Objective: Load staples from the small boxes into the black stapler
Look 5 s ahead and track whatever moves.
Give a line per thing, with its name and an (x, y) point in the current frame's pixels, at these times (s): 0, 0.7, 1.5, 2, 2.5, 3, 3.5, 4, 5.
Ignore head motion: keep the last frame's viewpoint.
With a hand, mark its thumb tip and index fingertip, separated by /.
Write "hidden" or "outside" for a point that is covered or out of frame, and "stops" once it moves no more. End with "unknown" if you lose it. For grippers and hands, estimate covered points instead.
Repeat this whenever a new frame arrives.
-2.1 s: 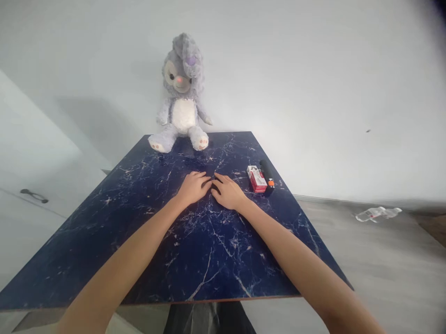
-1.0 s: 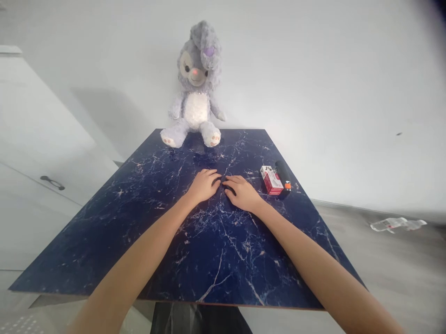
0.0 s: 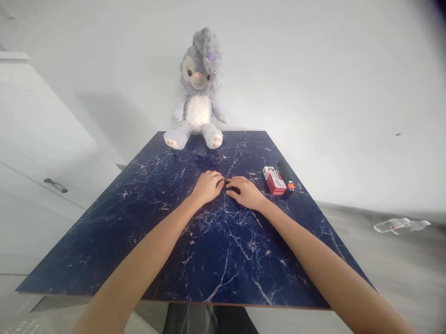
black stapler with orange tip: (286, 178) (287, 177) (161, 182) (171, 179) stops
red and white staple box: (277, 181) (277, 181) (149, 186) (149, 181) (136, 171) (143, 170) (144, 167) (137, 167) (160, 175)
small white printed box: (269, 171) (269, 171) (155, 172) stops
left hand: (223, 181)/(225, 182) (154, 175)/(155, 183) (148, 179)/(146, 169) (155, 185)/(151, 174) (142, 172)/(141, 165) (141, 177)/(144, 162) (142, 173)/(143, 163) (139, 173)/(137, 163) (153, 180)/(158, 169)
right hand: (230, 190)/(225, 188) (285, 169)/(285, 179) (170, 175)/(169, 164) (192, 174)/(185, 165) (191, 176)/(187, 170) (191, 175)/(187, 170) (190, 177)/(184, 174) (191, 175)/(187, 169) (194, 165)/(191, 163)

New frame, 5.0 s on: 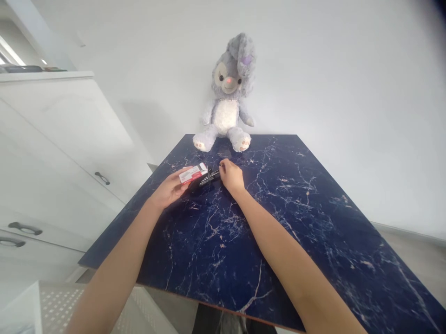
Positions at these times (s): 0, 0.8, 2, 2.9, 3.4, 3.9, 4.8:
red and white staple box: (192, 173) (227, 196) (230, 203) (231, 199) (230, 199) (194, 167) (182, 179)
left hand: (188, 178)/(192, 168) (221, 196)/(226, 188) (219, 205)/(229, 194) (222, 203)/(229, 190) (222, 203)/(229, 189) (190, 174)/(189, 163) (183, 184)/(181, 173)
right hand: (224, 166)/(221, 164) (241, 198)/(236, 195) (240, 197)/(242, 194) (243, 195)/(238, 193) (240, 199)/(235, 195) (240, 201)/(236, 190) (240, 204)/(233, 204)

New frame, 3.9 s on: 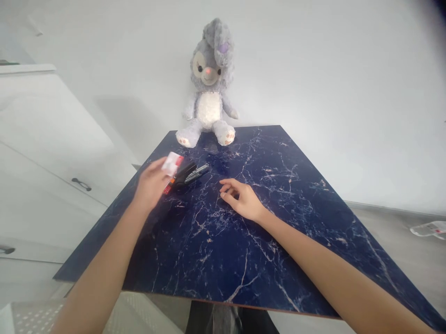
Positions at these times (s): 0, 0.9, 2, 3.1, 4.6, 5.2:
black stapler with orange tip: (187, 174) (187, 174) (187, 174) (188, 176) (187, 174) (179, 170)
red and white staple box: (172, 164) (163, 179) (156, 180) hidden (207, 177) (207, 177)
left hand: (170, 172)/(170, 161) (165, 183)/(163, 172) (160, 180)/(162, 174) (173, 182)/(167, 172) (186, 188)/(182, 171) (177, 181)/(171, 167)
right hand: (223, 195)/(219, 184) (224, 198)/(217, 198) (222, 201)/(215, 203) (221, 202)/(214, 204) (203, 178)/(198, 160) (204, 177)/(199, 163)

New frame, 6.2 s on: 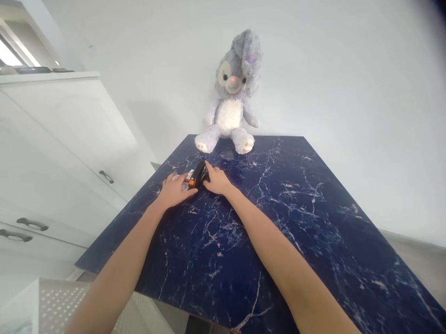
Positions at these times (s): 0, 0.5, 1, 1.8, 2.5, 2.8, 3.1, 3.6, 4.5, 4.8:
black stapler with orange tip: (199, 175) (201, 181) (203, 183) (258, 212) stops
red and white staple box: hidden (186, 192) (186, 191) (225, 213) (225, 210) (223, 204) (224, 213) (262, 224) (247, 216) (248, 215)
small white printed box: (191, 173) (193, 177) (195, 179) (246, 199) stops
left hand: (196, 191)/(188, 175) (196, 197)/(194, 177) (196, 199)/(195, 179) (231, 219)/(236, 211) (225, 218)/(226, 200) (221, 212)/(226, 202) (221, 215)/(229, 206) (249, 229)/(258, 212) (239, 209)/(238, 206) (239, 210)/(239, 207)
right hand: (207, 182)/(207, 163) (204, 191)/(208, 162) (204, 193)/(210, 168) (266, 221)/(265, 208) (304, 215)/(294, 203) (300, 205)/(294, 200) (299, 206)/(293, 201) (268, 241)/(265, 223) (273, 230)/(266, 225) (274, 225)/(268, 221)

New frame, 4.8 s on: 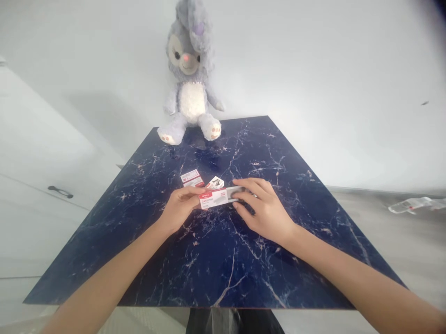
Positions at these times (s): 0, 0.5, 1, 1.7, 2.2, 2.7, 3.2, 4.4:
black stapler with orange tip: (225, 196) (225, 196) (225, 196) (225, 196) (225, 196) (227, 194) (223, 194) (237, 200)
red and white staple box: (214, 199) (211, 196) (205, 192) (221, 204) (188, 188) (196, 197) stops
left hand: (205, 196)/(205, 193) (204, 192)/(203, 191) (194, 191)/(197, 188) (208, 208)/(210, 201) (178, 184)/(183, 183) (193, 189)/(197, 188) (207, 202)/(210, 192) (195, 201)/(199, 188)
right hand: (239, 203)/(233, 200) (239, 198)/(237, 196) (255, 183)/(248, 183) (240, 200)/(231, 198) (254, 182)/(251, 180) (251, 193)/(248, 190) (251, 197)/(247, 199) (252, 196)/(240, 188)

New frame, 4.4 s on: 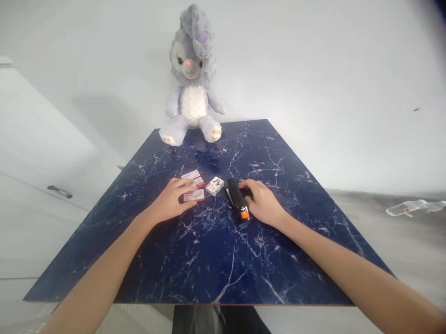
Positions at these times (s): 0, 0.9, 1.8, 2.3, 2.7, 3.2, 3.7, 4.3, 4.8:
red and white staple box: (194, 195) (199, 187) (220, 212) (219, 202) (221, 205) (220, 205) (222, 208) stops
left hand: (196, 200)/(200, 187) (199, 192)/(199, 176) (217, 228)/(212, 213) (221, 218)/(214, 207) (220, 220)/(221, 198) (223, 218)/(223, 189) (222, 224)/(225, 190) (212, 198)/(217, 182) (214, 227)/(214, 181)
right hand: (252, 195)/(240, 188) (251, 196)/(237, 191) (245, 195)/(235, 188) (242, 204)/(231, 194) (243, 204)/(232, 193) (242, 204)/(230, 193) (241, 204)/(230, 193) (241, 204)/(229, 193) (247, 206)/(233, 195)

